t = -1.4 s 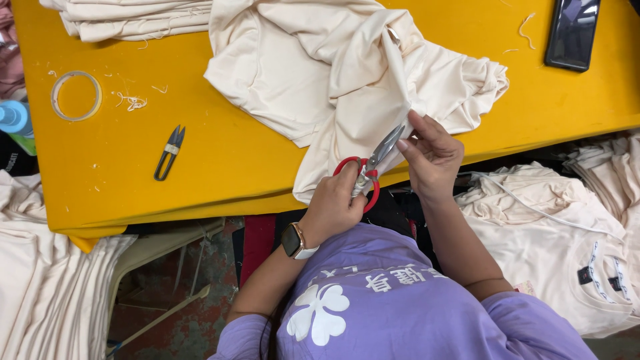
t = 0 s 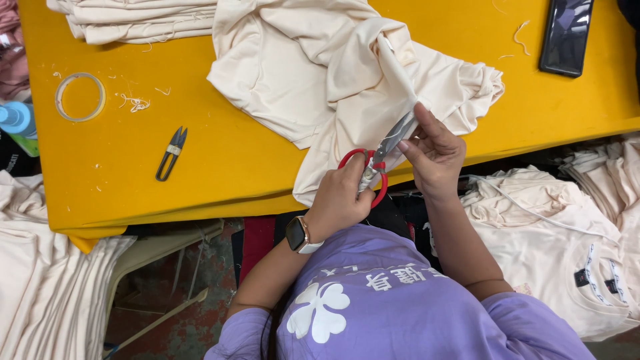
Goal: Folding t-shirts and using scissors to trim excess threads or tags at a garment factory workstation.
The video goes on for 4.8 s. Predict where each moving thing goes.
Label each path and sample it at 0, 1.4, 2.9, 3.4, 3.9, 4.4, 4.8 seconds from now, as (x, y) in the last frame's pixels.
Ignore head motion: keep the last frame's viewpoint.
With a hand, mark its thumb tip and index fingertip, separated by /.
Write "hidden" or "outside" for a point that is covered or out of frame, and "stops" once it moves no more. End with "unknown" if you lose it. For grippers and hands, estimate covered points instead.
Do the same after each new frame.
red-handled scissors: (378, 158) (358, 151) (361, 161) (373, 152) stops
left hand: (366, 190)/(367, 169) (364, 185)/(361, 160) (351, 189)/(353, 167) (366, 181)/(363, 163) stops
right hand: (400, 144)/(423, 108) (391, 132)/(414, 91) (398, 129)/(421, 93) (392, 137)/(419, 96) (391, 137)/(414, 99) (398, 130)/(415, 99) (400, 131)/(418, 97)

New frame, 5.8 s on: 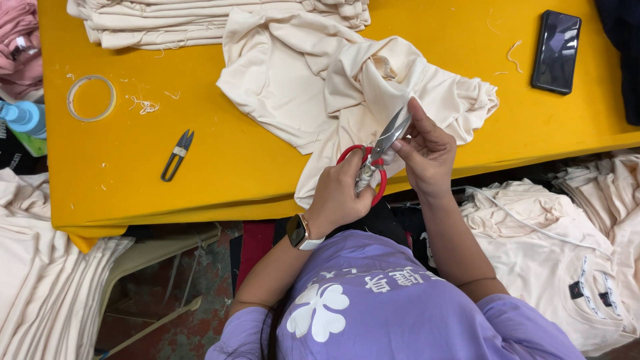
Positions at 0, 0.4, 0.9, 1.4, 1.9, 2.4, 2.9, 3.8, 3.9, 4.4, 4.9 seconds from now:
red-handled scissors: (376, 155) (372, 157) (372, 157) (372, 156) (374, 155) (376, 152) (362, 155) (374, 154) (375, 152) stops

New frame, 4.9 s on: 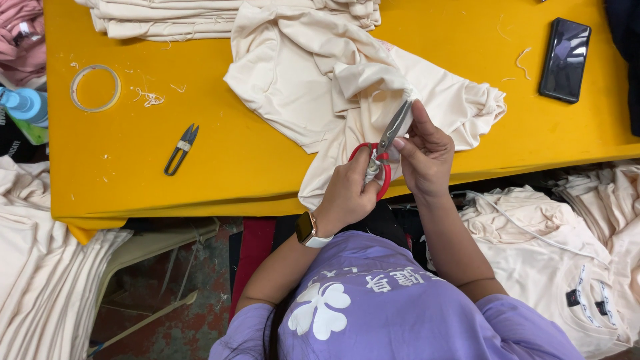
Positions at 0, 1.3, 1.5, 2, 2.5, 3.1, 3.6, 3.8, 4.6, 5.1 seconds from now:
red-handled scissors: (382, 150) (377, 145) (362, 147) (404, 92) (153, 53) (282, 141) (331, 143) (344, 145) (332, 171) (335, 170)
cream t-shirt: (357, 89) (356, 90) (356, 90) (357, 109) (367, 92) (379, 82) (376, 88) stops
left hand: (377, 182)/(377, 163) (376, 173)/(378, 152) (366, 178)/(368, 152) (378, 84)/(393, 80) (197, 99)/(204, 54) (315, 157)/(307, 129) (364, 156)/(354, 142) (377, 155)/(366, 141) (315, 196)/(318, 171) (319, 196)/(325, 174)
right hand: (395, 142)/(418, 104) (390, 141)/(403, 119) (396, 139)/(407, 117) (392, 127)/(418, 107) (500, 62)/(542, 43) (376, 132)/(369, 129) (393, 149)/(407, 123) (387, 155)/(400, 127) (377, 152)/(395, 121) (375, 152)/(393, 118)

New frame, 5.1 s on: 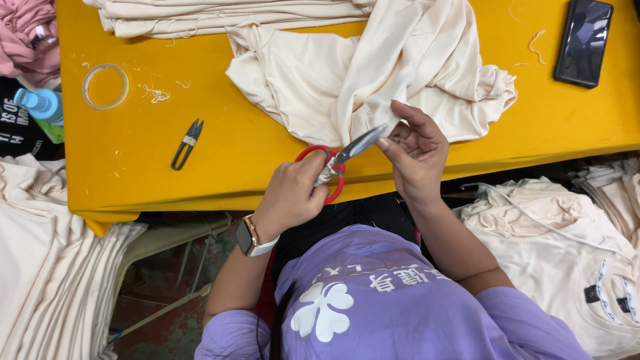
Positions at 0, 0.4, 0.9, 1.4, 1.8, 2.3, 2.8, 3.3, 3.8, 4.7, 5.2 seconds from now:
red-handled scissors: (337, 161) (334, 118) (321, 150) (342, 173) (352, 171) (356, 170) (360, 168) (364, 166) (366, 164) (373, 159) (372, 161)
left hand: (321, 188)/(327, 165) (354, 146)/(341, 122) (347, 167)/(331, 156) (339, 197)/(334, 183) (343, 197)/(342, 177) (347, 196)/(349, 178) (352, 196)/(353, 179) (355, 195)/(357, 182) (359, 193)/(359, 180) (363, 190)/(362, 173) (362, 192)/(361, 173)
right hand: (377, 142)/(395, 106) (365, 143)/(386, 103) (364, 142)/(373, 99) (369, 150)/(386, 111) (373, 152)/(394, 112) (381, 147)/(400, 113) (387, 144)/(403, 116) (393, 143)/(405, 118) (392, 144)/(407, 113) stops

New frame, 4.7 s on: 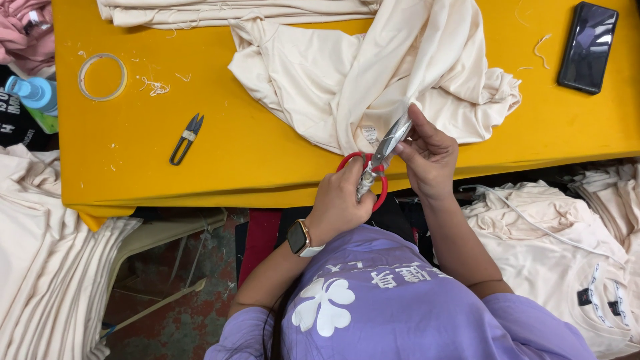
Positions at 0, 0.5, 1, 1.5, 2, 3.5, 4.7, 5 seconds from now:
red-handled scissors: (376, 161) (374, 163) (375, 164) (377, 163) (379, 162) (355, 148) (346, 170) (359, 169)
left hand: (365, 192)/(365, 175) (364, 194)/(364, 175) (364, 194)/(366, 176) (366, 193)/(368, 180) (367, 193)/(370, 179) (374, 167)/(365, 143) (349, 196)/(340, 179) (349, 197)/(347, 181)
right hand: (394, 146)/(415, 110) (392, 148)/(412, 113) (400, 143)/(419, 113) (403, 144)/(421, 116) (402, 147)/(423, 113) (388, 155)/(410, 115) (384, 146)/(407, 100) (389, 147)/(416, 100)

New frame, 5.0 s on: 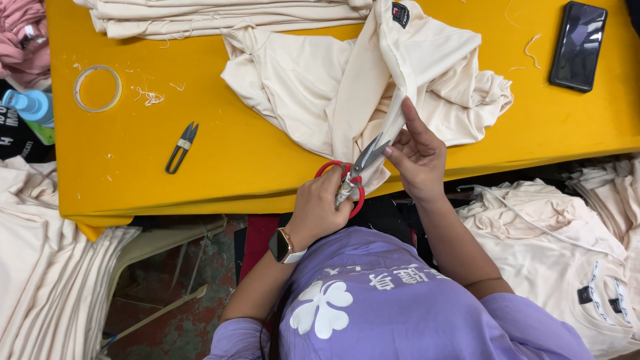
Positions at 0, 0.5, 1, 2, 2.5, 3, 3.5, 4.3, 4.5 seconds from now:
red-handled scissors: (354, 172) (357, 169) (358, 170) (366, 165) (371, 165) (369, 167) (368, 169) (370, 169) (372, 164)
left hand: (345, 200)/(343, 185) (349, 199)/(347, 179) (348, 199)/(350, 179) (357, 196)/(359, 177) (362, 196)/(361, 176) (359, 198)/(358, 179) (359, 200)/(360, 181) (363, 199)/(362, 184) (366, 195)/(364, 176)
right hand: (383, 150)/(408, 102) (381, 150)/(407, 105) (386, 146)/(407, 108) (387, 152)/(409, 113) (392, 148)/(413, 111) (396, 146)/(414, 113) (400, 145)/(415, 117) (402, 143)/(415, 119) (396, 147)/(416, 112)

